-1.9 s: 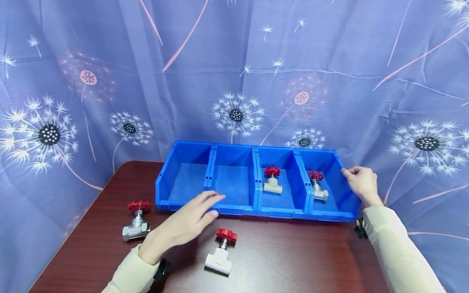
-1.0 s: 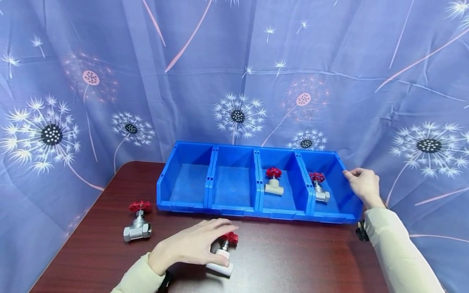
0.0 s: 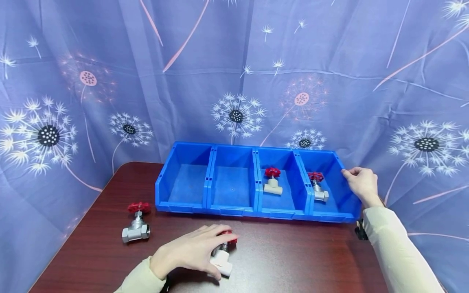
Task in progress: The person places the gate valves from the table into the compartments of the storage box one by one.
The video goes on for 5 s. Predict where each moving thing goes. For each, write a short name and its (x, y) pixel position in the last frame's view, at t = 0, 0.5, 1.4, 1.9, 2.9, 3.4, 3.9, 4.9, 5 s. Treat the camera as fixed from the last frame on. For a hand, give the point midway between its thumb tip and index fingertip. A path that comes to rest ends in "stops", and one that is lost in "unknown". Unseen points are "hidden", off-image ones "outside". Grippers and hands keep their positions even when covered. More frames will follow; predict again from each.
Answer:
white plastic gate valve with red handwheel: (222, 256) (222, 256) (223, 255) (224, 256) (225, 226) (227, 206) (230, 193) (233, 181) (233, 181)
left hand: (234, 258) (231, 257) (232, 255) (232, 254) (233, 226) (234, 206) (237, 193) (241, 181) (241, 180)

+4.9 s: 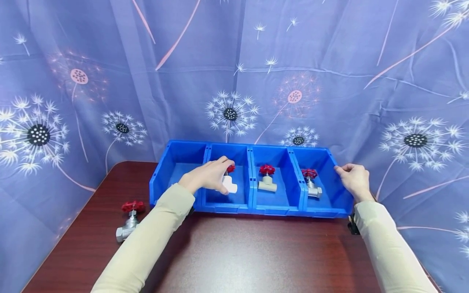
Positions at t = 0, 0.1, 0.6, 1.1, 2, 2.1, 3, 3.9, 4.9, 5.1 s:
left hand: (235, 179) (235, 178) (239, 179) (241, 179) (237, 179) (237, 179) (244, 173) (231, 179) (159, 197) (151, 201)

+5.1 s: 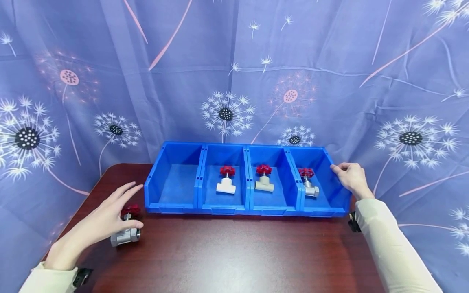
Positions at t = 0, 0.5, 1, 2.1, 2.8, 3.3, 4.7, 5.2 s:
silver metal gate valve with red handwheel: (127, 228) (127, 228) (127, 228) (127, 228) (128, 225) (127, 222) (166, 189) (172, 185)
left hand: (146, 204) (132, 214) (131, 219) (136, 223) (136, 226) (135, 221) (171, 187) (177, 184)

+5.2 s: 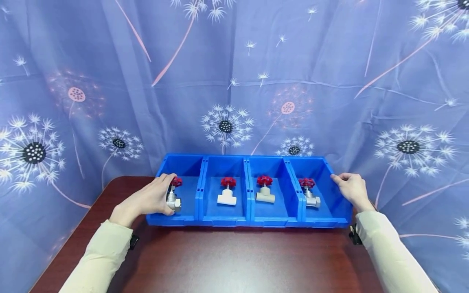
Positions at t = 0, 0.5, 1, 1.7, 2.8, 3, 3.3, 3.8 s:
silver metal gate valve with red handwheel: (173, 195) (179, 192) (184, 190) stops
left hand: (178, 194) (184, 190) (188, 187) stops

